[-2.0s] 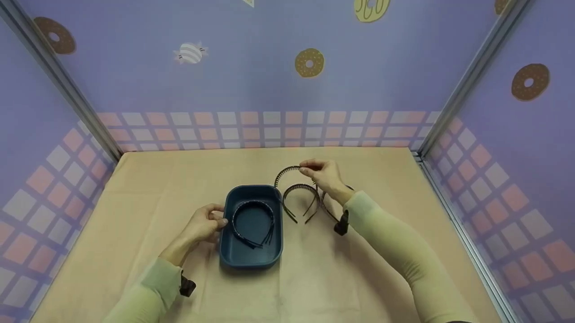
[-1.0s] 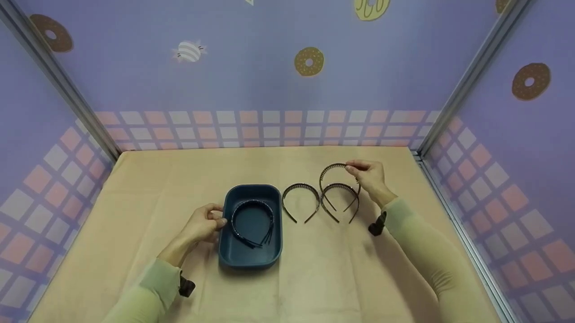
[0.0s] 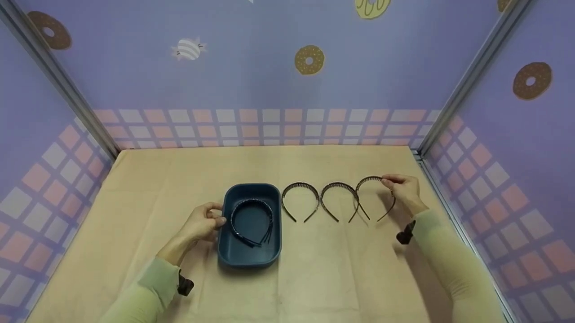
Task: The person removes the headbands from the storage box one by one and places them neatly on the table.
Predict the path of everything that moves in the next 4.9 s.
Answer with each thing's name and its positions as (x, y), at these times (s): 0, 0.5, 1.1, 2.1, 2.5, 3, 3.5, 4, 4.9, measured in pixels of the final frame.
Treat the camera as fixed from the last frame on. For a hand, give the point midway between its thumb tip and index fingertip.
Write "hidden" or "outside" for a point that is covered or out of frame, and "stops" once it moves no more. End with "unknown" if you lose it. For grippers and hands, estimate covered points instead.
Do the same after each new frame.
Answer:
right hand: (378, 175) (385, 177) (383, 180) (384, 180) (380, 175) (369, 168) (350, 166) (333, 169) (299, 182)

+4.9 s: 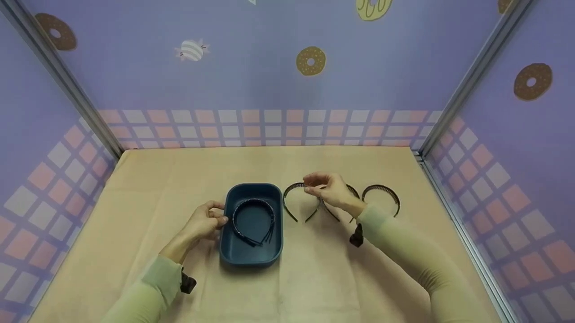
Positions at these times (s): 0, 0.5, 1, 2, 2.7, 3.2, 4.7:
right hand: (301, 182) (281, 190) (264, 189) (242, 197) (242, 201) (247, 201) (250, 194)

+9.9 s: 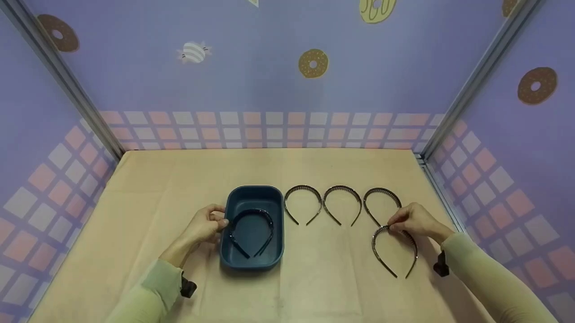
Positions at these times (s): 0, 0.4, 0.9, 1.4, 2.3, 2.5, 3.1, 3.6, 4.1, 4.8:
right hand: (385, 223) (383, 225) (381, 215) (370, 204) (350, 197) (345, 196) (324, 191) (308, 191) (287, 194) (263, 199)

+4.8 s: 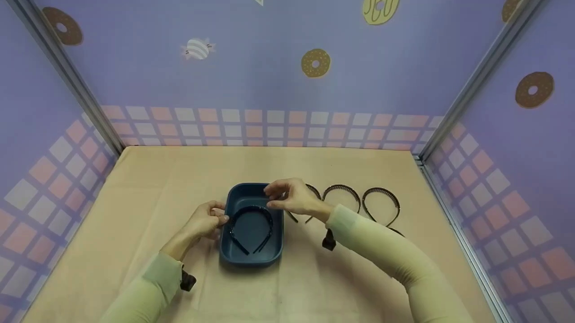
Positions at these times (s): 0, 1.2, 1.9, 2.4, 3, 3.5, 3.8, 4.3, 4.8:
black toothed headband: (252, 228) (252, 228) (251, 227) (253, 226) (254, 223) (254, 223) (255, 221) (259, 215) (276, 209)
right hand: (263, 196) (245, 201) (248, 204) (249, 200) (247, 198) (247, 197) (251, 193) (257, 187) (273, 185)

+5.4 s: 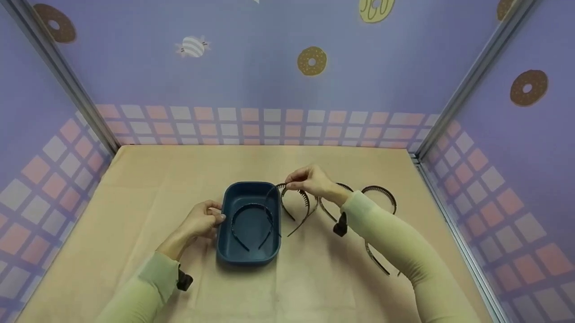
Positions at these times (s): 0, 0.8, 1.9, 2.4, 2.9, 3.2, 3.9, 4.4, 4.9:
black toothed headband: (287, 208) (314, 223) (340, 240) (343, 245) stops
right hand: (283, 182) (309, 195) (332, 214) (335, 218) (335, 218) (334, 217) (326, 210) (320, 197) (307, 191)

